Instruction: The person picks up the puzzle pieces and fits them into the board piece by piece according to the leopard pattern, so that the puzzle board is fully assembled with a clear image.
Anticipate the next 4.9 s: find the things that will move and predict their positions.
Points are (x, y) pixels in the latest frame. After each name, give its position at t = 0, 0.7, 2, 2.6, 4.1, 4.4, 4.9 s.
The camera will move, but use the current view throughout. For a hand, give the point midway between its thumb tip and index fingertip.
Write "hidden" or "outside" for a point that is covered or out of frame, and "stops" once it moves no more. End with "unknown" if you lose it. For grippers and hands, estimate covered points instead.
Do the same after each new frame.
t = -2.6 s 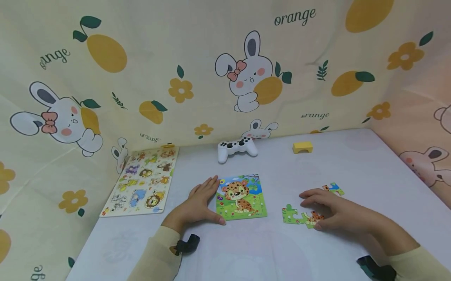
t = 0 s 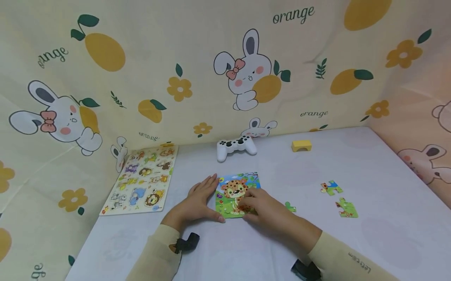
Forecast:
green jigsaw piece with leopard tail: (347, 208) (347, 208) (347, 208) (347, 208) (347, 208) (345, 208) (336, 201)
right hand: (245, 211) (247, 209) (241, 218) (255, 194) (347, 202) (345, 209) (335, 200)

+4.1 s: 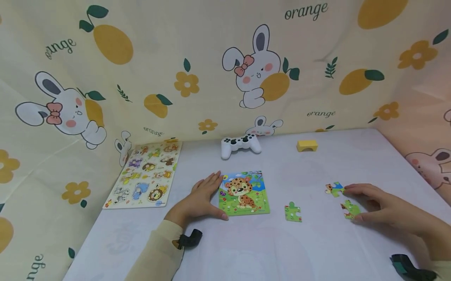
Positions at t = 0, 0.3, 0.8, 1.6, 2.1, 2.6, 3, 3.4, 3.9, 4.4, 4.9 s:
green jigsaw piece with leopard tail: (351, 209) (351, 210) (342, 203) (286, 209) (262, 200) (261, 202) (258, 209) (259, 208) (260, 207) stops
right hand: (352, 204) (350, 211) (341, 202) (290, 200) (267, 194) (263, 198) (259, 212) (260, 215) (259, 216) (288, 175) (307, 168)

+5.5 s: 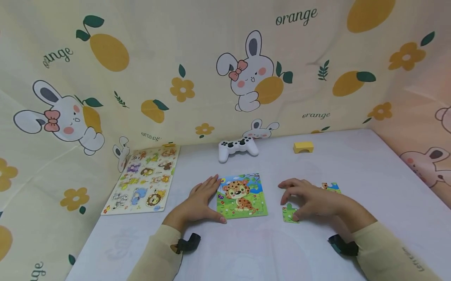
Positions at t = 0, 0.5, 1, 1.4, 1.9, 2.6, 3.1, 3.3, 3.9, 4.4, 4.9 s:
green grass jigsaw piece: (289, 213) (289, 213) (275, 203) (265, 205) (237, 205) (226, 207) stops
right hand: (291, 212) (288, 216) (276, 201) (262, 200) (242, 197) (231, 203) (232, 203) (235, 196) (285, 176) (348, 154) (335, 171)

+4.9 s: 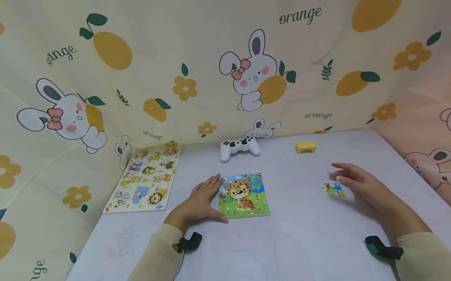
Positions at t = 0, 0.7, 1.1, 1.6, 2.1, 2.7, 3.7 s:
blue and green jigsaw piece: (333, 189) (333, 185) (314, 181) (281, 187) (256, 188) stops
right hand: (338, 171) (330, 185) (318, 179) (289, 183) (263, 185) (261, 184) (253, 206)

